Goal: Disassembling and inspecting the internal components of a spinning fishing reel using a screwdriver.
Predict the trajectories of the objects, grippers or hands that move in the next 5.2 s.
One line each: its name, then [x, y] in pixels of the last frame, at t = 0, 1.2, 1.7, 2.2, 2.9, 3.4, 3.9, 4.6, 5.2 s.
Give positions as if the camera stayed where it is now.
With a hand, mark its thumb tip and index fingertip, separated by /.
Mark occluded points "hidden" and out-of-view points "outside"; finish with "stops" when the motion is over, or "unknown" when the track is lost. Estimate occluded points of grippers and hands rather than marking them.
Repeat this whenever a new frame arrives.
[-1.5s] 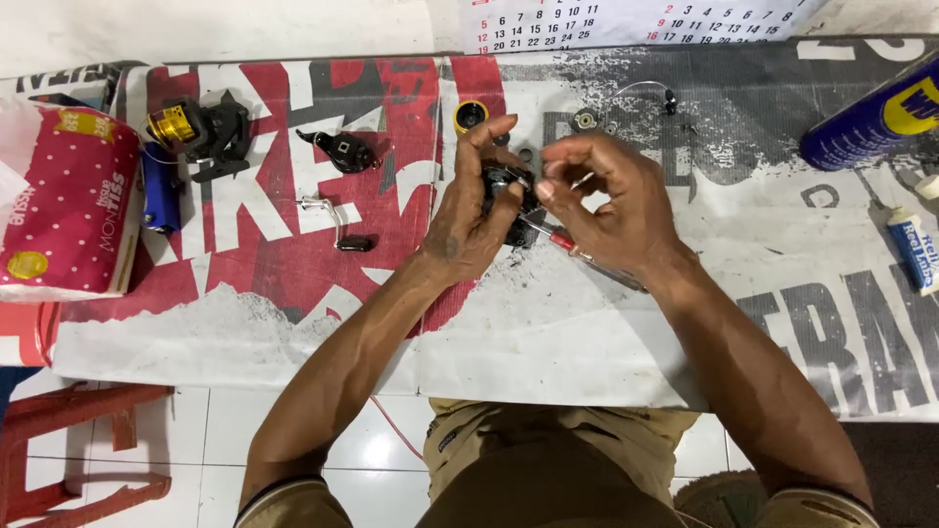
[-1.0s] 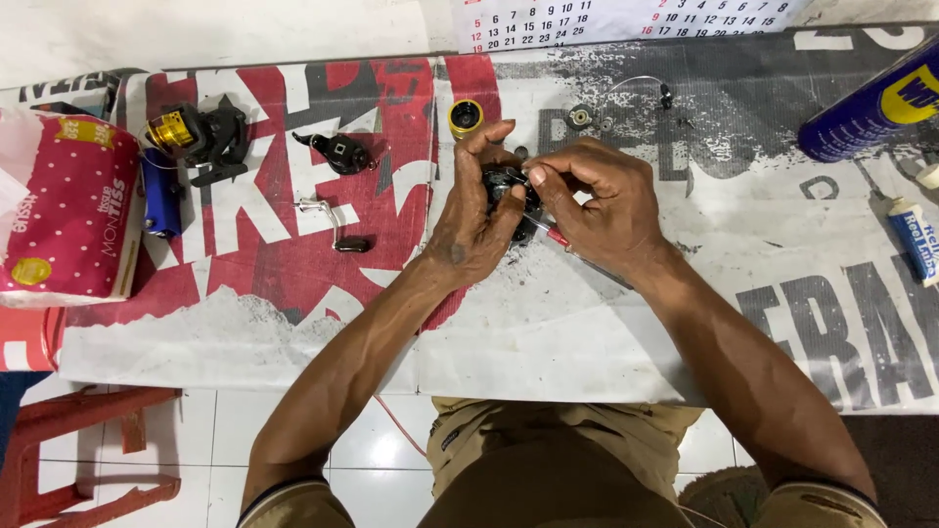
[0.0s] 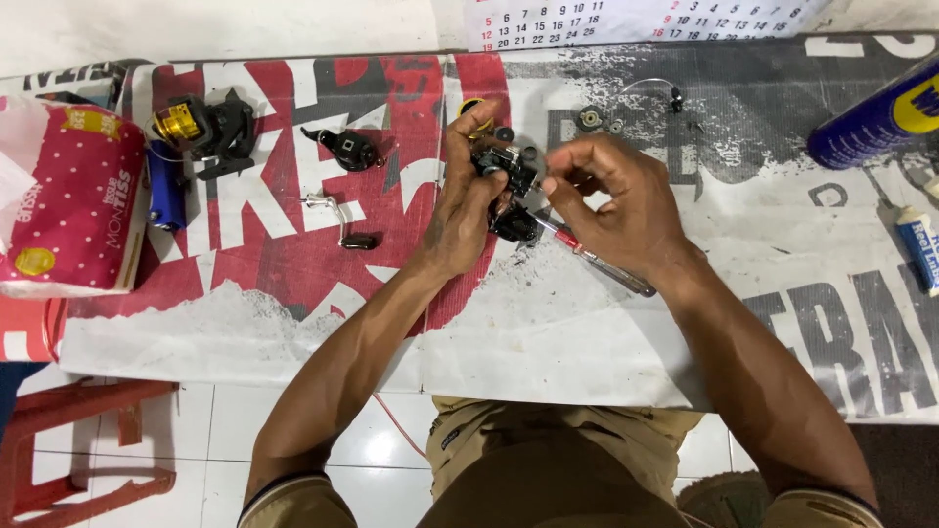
black open fishing reel body: [503, 169] [505, 169] [517, 165] [529, 163] [527, 164] [523, 164] [528, 160] [523, 163] [519, 170]
left hand: [491, 174]/[487, 107] [503, 165]/[496, 108] [494, 163]/[520, 113] [507, 180]/[540, 134] [505, 175]/[535, 127] [508, 167]/[533, 128] [507, 164]/[528, 117] [503, 175]/[527, 134] [495, 172]/[528, 139]
right hand: [553, 176]/[549, 160] [542, 186]/[538, 181] [562, 168]/[557, 201] [571, 154]/[564, 197] [578, 167]/[567, 183] [564, 171]/[564, 182] [564, 167]/[566, 157] [578, 179]/[573, 170] [566, 187]/[565, 211]

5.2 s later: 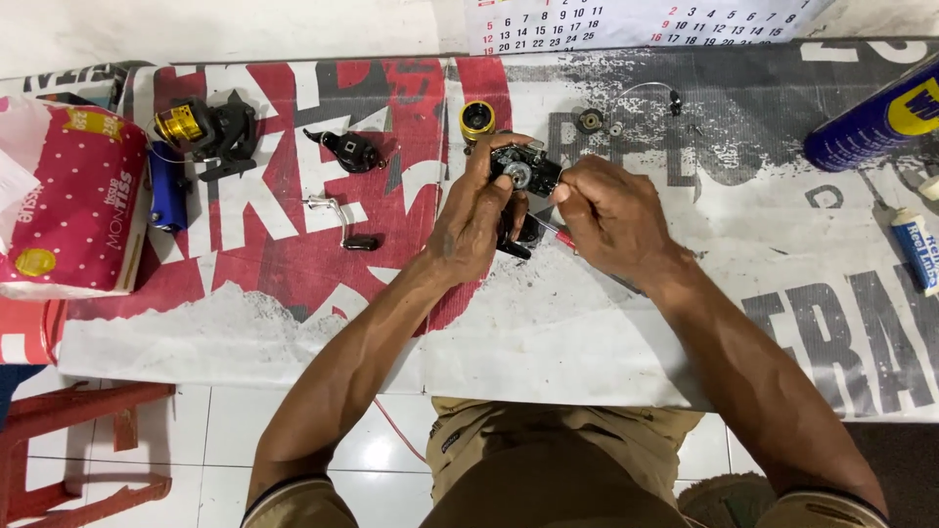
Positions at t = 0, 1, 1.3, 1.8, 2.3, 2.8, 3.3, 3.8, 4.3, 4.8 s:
left hand: [499, 175]/[532, 143] [494, 177]/[528, 144] [487, 165]/[521, 148] [487, 164]/[525, 138] [500, 176]/[529, 143] [485, 172]/[519, 133] [491, 162]/[530, 170] [495, 171]/[527, 139] [513, 182]/[532, 153] [494, 178]/[533, 142]
right hand: [568, 190]/[567, 213] [561, 179]/[560, 208] [556, 182]/[553, 210] [556, 185]/[550, 193] [553, 185]/[563, 177] [557, 182]/[551, 206] [552, 180]/[551, 202] [554, 182]/[557, 173] [569, 192]/[577, 204] [567, 185]/[566, 201]

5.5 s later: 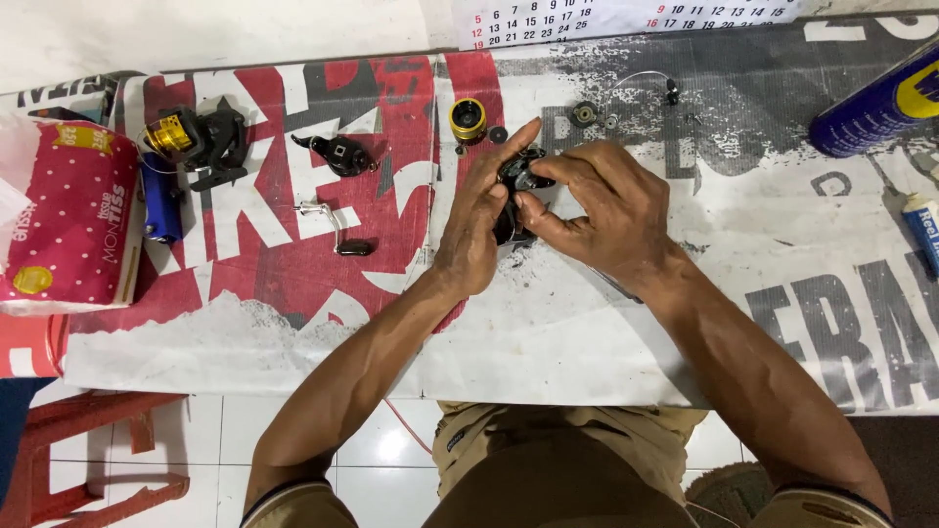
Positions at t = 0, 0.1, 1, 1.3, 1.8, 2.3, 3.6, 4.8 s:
left hand: [494, 186]/[529, 120] [502, 188]/[532, 123] [511, 203]/[532, 137] [510, 197]/[532, 127] [515, 187]/[527, 123] [515, 187]/[516, 124] [498, 176]/[509, 142] [498, 179]/[518, 137]
right hand: [523, 192]/[536, 168] [525, 192]/[543, 171] [533, 194]/[553, 178] [531, 193]/[555, 170] [531, 185]/[548, 158] [551, 169]/[538, 146] [543, 167]/[537, 123] [552, 179]/[555, 213]

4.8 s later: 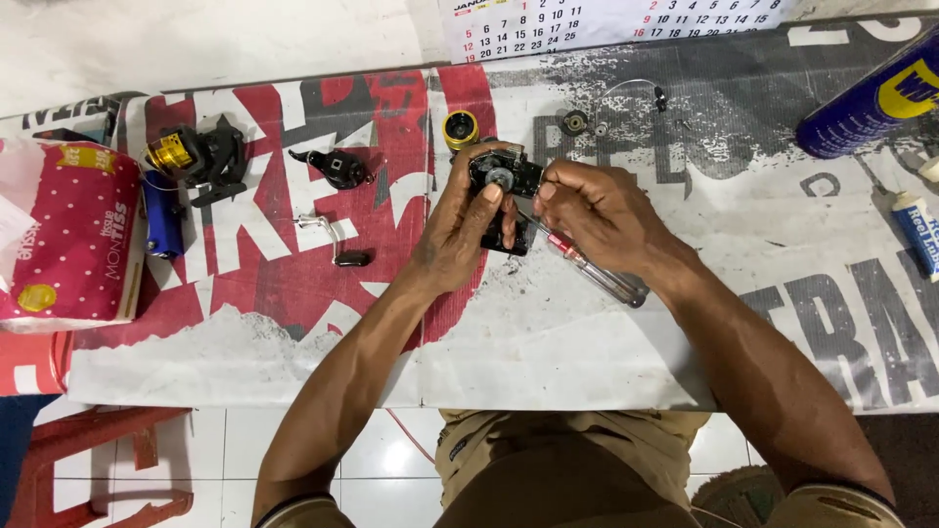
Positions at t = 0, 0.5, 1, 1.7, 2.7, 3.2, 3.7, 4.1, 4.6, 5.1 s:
black open fishing reel body: [505, 176] [504, 174] [509, 186] [503, 177] [491, 163] [482, 160] [486, 162] [492, 165] stops
left hand: [489, 190]/[508, 148] [489, 186]/[507, 141] [505, 200]/[506, 157] [493, 183]/[502, 142] [473, 172]/[493, 135] [467, 166]/[489, 137] [461, 168]/[483, 177] [465, 169]/[468, 196] [475, 173]/[498, 146] [475, 174]/[501, 141]
right hand: [543, 188]/[547, 221] [548, 186]/[550, 205] [528, 185]/[531, 170] [529, 193]/[522, 151] [556, 186]/[539, 134] [550, 172]/[542, 118] [522, 199]/[530, 141] [531, 190]/[528, 155] [526, 184]/[527, 182] [533, 183]/[537, 172]

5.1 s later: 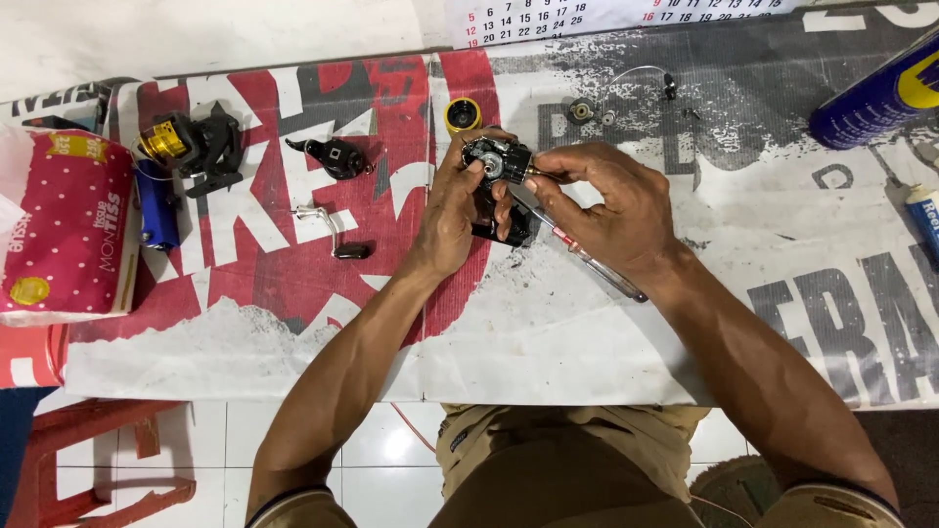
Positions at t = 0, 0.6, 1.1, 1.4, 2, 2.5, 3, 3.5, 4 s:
black open fishing reel body: [496, 161] [500, 163] [500, 166] [496, 179] [495, 175] [503, 180] [499, 173] [495, 177] [489, 176]
left hand: [478, 165]/[506, 130] [477, 171]/[504, 132] [477, 175]/[507, 133] [467, 169]/[507, 159] [466, 157]/[504, 137] [469, 158]/[512, 163] [465, 156]/[513, 144] [474, 165]/[507, 146] [468, 168]/[506, 148]
right hand: [539, 175]/[544, 164] [545, 171]/[542, 171] [549, 178]/[538, 176] [545, 190]/[542, 202] [539, 188]/[537, 194] [543, 189]/[534, 217] [543, 192]/[547, 195] [530, 193]/[532, 191] [528, 187]/[519, 184]

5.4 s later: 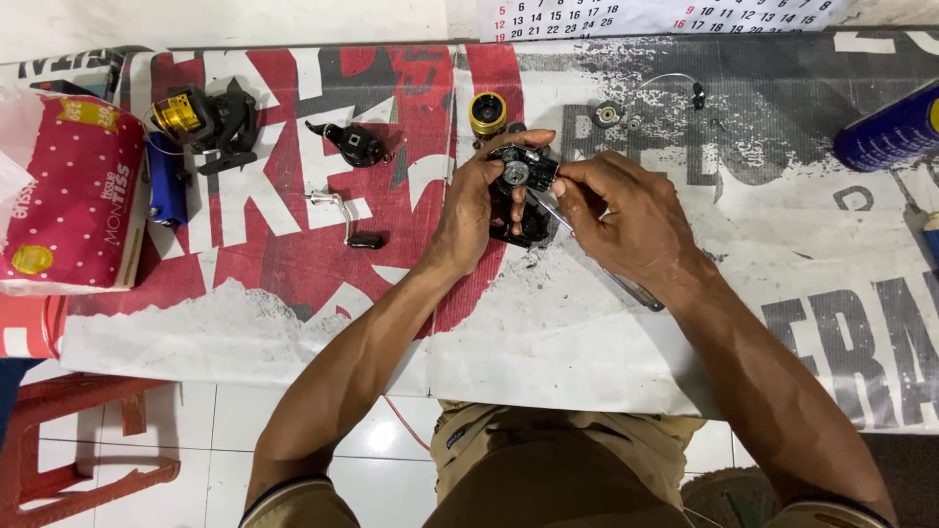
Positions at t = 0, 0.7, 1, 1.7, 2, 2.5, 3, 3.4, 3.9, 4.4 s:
right hand: [565, 177]/[558, 174] [567, 184]/[562, 177] [565, 184]/[560, 178] [565, 188]/[563, 180] [567, 187]/[565, 184] [570, 185]/[559, 198] [561, 178]/[556, 206] [556, 183]/[559, 179] [566, 186]/[561, 209] [551, 195]/[551, 223]

